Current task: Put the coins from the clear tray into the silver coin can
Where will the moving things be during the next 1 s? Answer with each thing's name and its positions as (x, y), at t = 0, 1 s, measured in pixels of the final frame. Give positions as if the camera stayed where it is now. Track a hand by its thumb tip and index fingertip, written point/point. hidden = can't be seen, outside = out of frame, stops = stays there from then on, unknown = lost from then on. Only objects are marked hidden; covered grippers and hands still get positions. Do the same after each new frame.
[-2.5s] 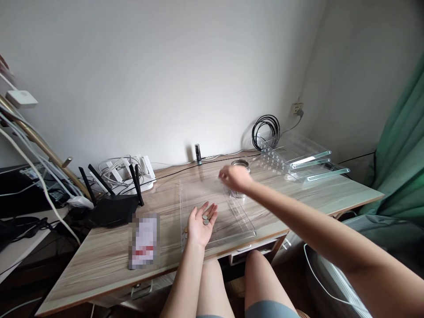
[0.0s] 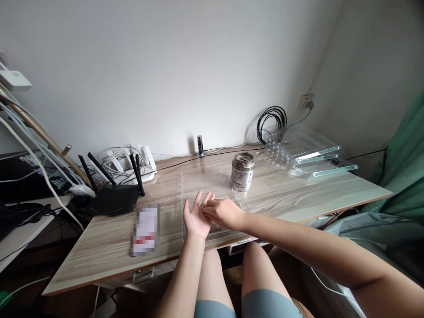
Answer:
left hand: (190, 198)/(203, 190) (195, 207)/(191, 210)
right hand: (206, 215)/(206, 217) (212, 222)/(207, 218)

